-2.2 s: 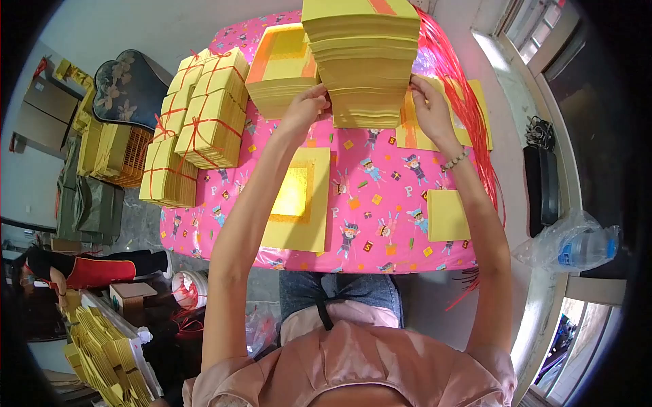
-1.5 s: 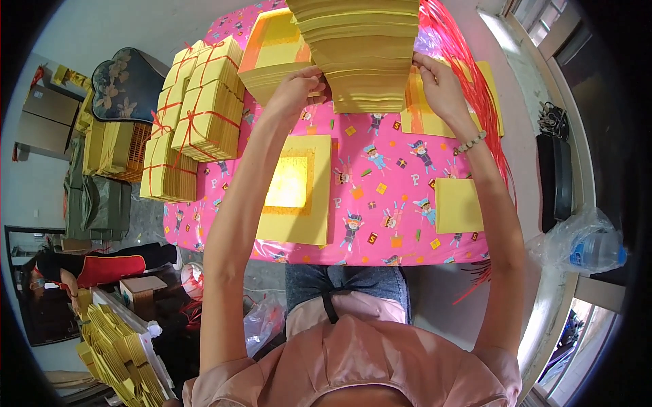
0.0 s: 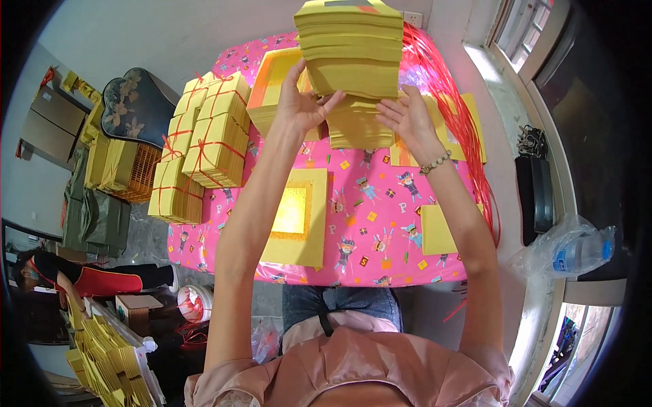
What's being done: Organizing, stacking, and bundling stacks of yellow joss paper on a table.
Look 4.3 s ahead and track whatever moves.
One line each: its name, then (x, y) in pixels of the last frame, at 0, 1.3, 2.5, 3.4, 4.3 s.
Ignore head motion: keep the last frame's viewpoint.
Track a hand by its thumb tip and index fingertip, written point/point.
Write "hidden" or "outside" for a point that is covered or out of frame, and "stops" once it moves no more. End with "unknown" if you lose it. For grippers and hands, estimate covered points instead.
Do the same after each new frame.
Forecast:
thick stack of silver-foil yellow joss paper: (351, 49) (359, 49) (398, 174) (383, 198) (373, 213)
left hand: (301, 58)/(327, 76) (298, 42)/(338, 55) (338, 212)/(340, 197) (326, 229)/(344, 222) (359, 272)/(325, 227)
right hand: (403, 81)/(396, 96) (401, 46)/(384, 56) (416, 211)/(422, 196) (417, 237)/(414, 228) (411, 270)/(423, 235)

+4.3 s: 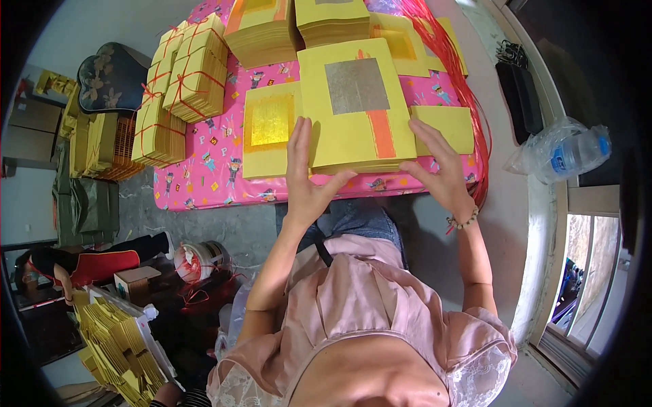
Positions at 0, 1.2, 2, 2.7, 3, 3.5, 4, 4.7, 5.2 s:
thin batch of yellow joss paper sheets: hidden hidden hidden hidden hidden (354, 99) (352, 93) (349, 66) (350, 67)
left hand: (350, 168)/(308, 120) (355, 170)/(321, 125) (385, 166)/(377, 142) (363, 170)/(362, 143) (363, 162)/(360, 148) (361, 158)/(361, 147) (360, 152)/(356, 124) (376, 113)/(368, 65) (376, 111)/(366, 63)
right hand: (405, 164)/(412, 123) (375, 44)/(373, 39) (376, 43)/(372, 38) (410, 156)/(407, 127) (409, 159)/(408, 139) (410, 151)/(409, 142) (404, 128)/(411, 121) (373, 36)/(388, 46) (362, 31)/(369, 32)

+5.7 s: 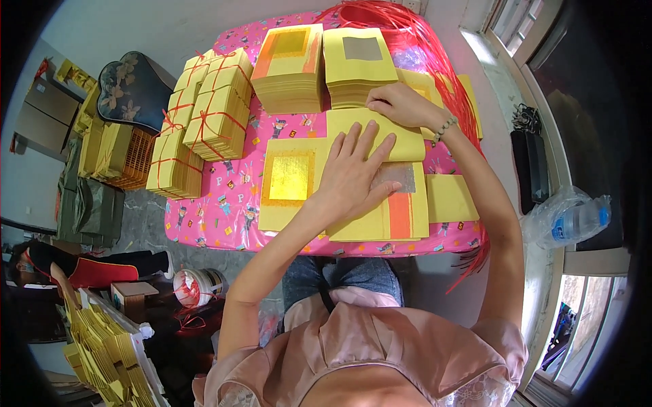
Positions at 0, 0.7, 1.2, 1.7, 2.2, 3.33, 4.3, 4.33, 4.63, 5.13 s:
thin batch of yellow joss paper sheets: (375, 134) (374, 137) (374, 137) (375, 138) (372, 134) (380, 129) (442, 146) (449, 150) (482, 161) (450, 191)
left hand: (395, 186)/(391, 137) (398, 191)/(393, 139) (398, 193)/(390, 141) (381, 194)/(375, 142) (377, 184)/(368, 135) (371, 152)/(377, 137) (411, 168)/(437, 141) (419, 169)/(447, 144) (470, 227)/(504, 211) (444, 257)/(444, 221)
right hand: (370, 105)/(371, 104) (370, 108)/(368, 105) (399, 161)/(390, 133) (401, 202)/(393, 160) (407, 180)/(401, 145) (402, 140)/(401, 80) (469, 184)/(475, 145) (487, 187)/(486, 150) (511, 195)/(505, 172) (473, 198)/(472, 187)

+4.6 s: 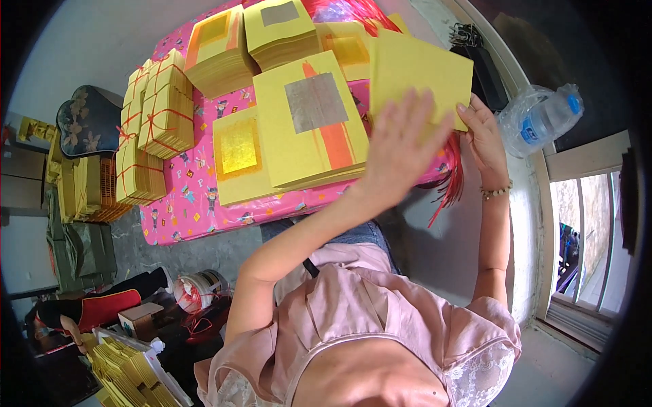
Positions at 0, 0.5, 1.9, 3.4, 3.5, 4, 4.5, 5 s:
thin batch of yellow joss paper sheets: (420, 79) (404, 124) (401, 127) (402, 122) stops
left hand: (422, 143)/(451, 115) (416, 191)/(405, 154) (410, 182)/(403, 149) (326, 174)/(325, 163) (327, 171)/(325, 162) (327, 170)/(324, 162) (334, 171)/(324, 158) (334, 167)/(323, 156)
right hand: (459, 103)/(449, 83) (431, 126)/(427, 115) (437, 128)/(442, 110) (368, 164)/(368, 151) (368, 160)/(368, 150) (368, 158)/(367, 150) (366, 151)/(368, 143) (367, 160)/(366, 138)

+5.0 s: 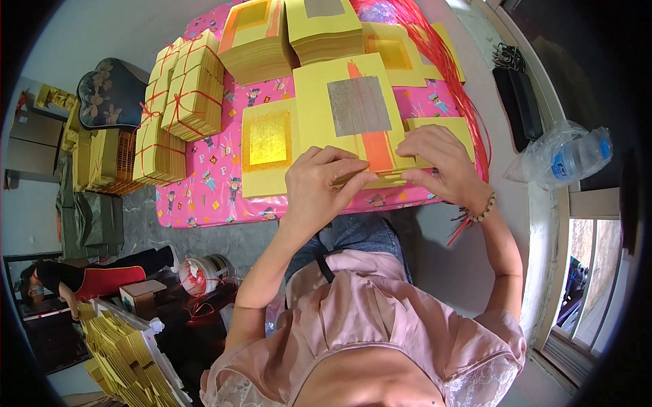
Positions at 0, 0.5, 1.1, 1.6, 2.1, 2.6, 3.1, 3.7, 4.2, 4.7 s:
thin batch of yellow joss paper sheets: (351, 117) (348, 113) (343, 86) (348, 86) (348, 86) (347, 86) stops
left hand: (371, 177)/(361, 164) (368, 172)/(362, 160) (368, 139)/(361, 90) (365, 125)/(357, 79) (366, 127)/(357, 79) (371, 129)/(363, 81) (372, 133)/(363, 85) (367, 139)/(359, 92) (359, 138)/(346, 88) (353, 121)/(345, 85)
right hand: (405, 174)/(407, 152) (396, 158)/(398, 145) (368, 55)/(373, 55) (338, 55)/(337, 55) (338, 62)/(336, 60) (339, 62)/(336, 59) (338, 63)/(336, 60) (370, 140)/(362, 94) (371, 147)/(361, 99) (371, 118)/(364, 96)

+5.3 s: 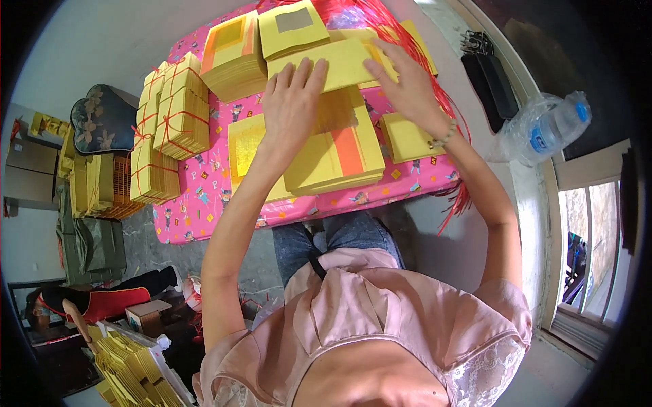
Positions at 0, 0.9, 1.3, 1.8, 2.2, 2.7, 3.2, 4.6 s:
thin batch of yellow joss paper sheets: (324, 67) (417, 132) (413, 133) (413, 131) stops
left hand: (310, 90)/(323, 63) (420, 199)/(418, 162) (415, 201)/(418, 167) (419, 188)/(416, 153) (421, 190)/(415, 154) (422, 187)/(416, 151) (386, 206)/(391, 185) (335, 174)/(334, 166)
right hand: (366, 72)/(372, 49) (442, 131)/(440, 120) (444, 133)/(444, 120) (444, 135)/(445, 121) (435, 142)/(438, 119) (423, 152)/(423, 128) (413, 142)/(409, 114) (381, 165)/(377, 156)

